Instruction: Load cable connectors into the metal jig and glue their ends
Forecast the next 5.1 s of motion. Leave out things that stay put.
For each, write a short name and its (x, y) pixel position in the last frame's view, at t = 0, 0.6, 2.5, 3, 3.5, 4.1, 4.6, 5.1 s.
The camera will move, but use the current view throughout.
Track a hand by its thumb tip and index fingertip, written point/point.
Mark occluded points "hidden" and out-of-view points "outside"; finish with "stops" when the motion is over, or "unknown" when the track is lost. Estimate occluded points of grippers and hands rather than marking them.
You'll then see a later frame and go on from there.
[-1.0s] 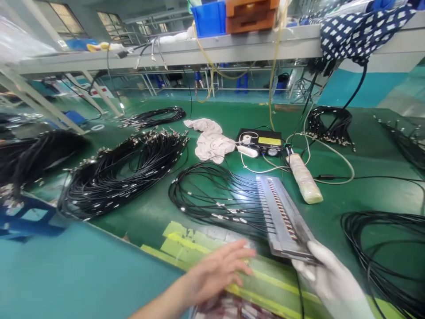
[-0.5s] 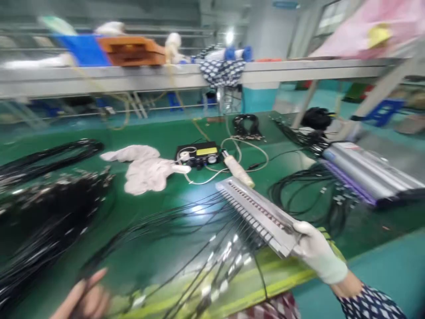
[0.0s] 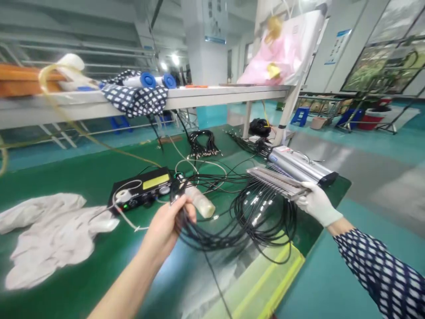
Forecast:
slotted metal jig: (277, 182) (251, 162) hidden hidden hidden hidden hidden hidden
black cable bundle: (216, 217) (211, 171) stops
silver UV curing lamp: (300, 166) (300, 166) hidden (249, 155) stops
slotted metal jig: hidden hidden (303, 180) (303, 180) (303, 180) (290, 174) (288, 212) (239, 278)
black cable bundle: (267, 222) (267, 222) (267, 222) (267, 222) (267, 222) (262, 214) (236, 261) outside
left hand: (188, 194)/(191, 201) (174, 246)/(170, 243) (171, 241)/(169, 241) (172, 241)/(169, 243) (171, 239)/(169, 242) (263, 261)/(261, 227) (216, 311)/(213, 315) unknown
right hand: (300, 183)/(296, 184) (259, 169)/(260, 171) unknown

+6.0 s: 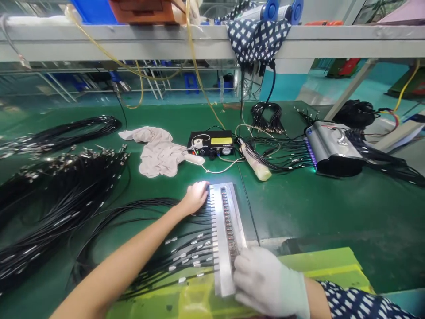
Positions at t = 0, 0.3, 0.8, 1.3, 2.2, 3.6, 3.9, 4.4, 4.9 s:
slotted metal jig: (226, 235) (233, 229) (227, 216) (227, 231) (232, 230) stops
black cable bundle: (146, 244) (146, 244) (146, 244) (154, 243) (151, 241) (139, 242) (139, 231) (133, 237) (136, 236)
left hand: (207, 192)/(210, 187) (215, 186)/(214, 187) (218, 186)/(217, 186) (164, 212)/(163, 200) (159, 207)/(146, 217) (179, 248)/(165, 266) (167, 235)/(153, 246) (202, 239)/(199, 219) (202, 224)/(201, 203)
right hand: (236, 298)/(244, 287) (225, 127)/(229, 130) (220, 133)/(222, 131) (237, 184)/(233, 180) (237, 198)/(235, 186) stops

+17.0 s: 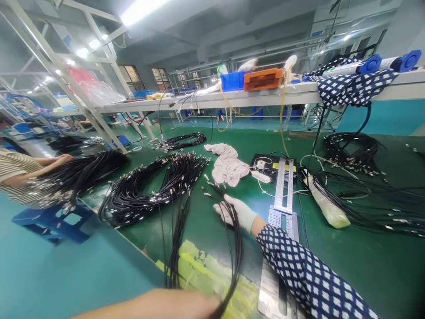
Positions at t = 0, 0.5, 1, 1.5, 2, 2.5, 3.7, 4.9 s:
black cable bundle: (212, 257) (283, 229) (300, 240) (328, 252) (314, 247) (309, 240) (323, 260) (281, 252)
right hand: (224, 197)/(221, 204) (282, 175)/(270, 162) (314, 202)/(300, 192) (304, 216)/(295, 204) (307, 216)/(303, 198) (311, 203)/(312, 187) (316, 189)/(310, 185) (300, 188)/(296, 175)

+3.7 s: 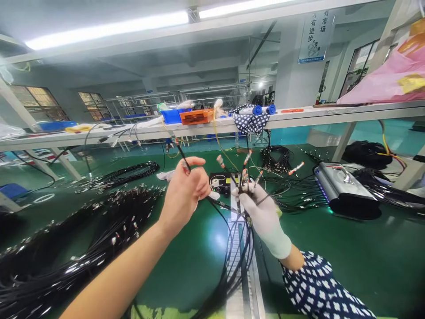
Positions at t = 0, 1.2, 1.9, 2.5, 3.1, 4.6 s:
black cable bundle: (239, 244) (217, 253) (219, 256) (216, 257) (215, 259) (245, 227)
left hand: (199, 166)/(204, 164) (225, 176)/(224, 180) (232, 176)/(233, 176) (220, 169)/(222, 170) (218, 167)/(224, 168) (154, 246)/(174, 243)
right hand: (238, 192)/(235, 190) (227, 195)/(225, 186) (230, 183)/(225, 191) (227, 199)/(226, 187) (222, 191)/(213, 191) unknown

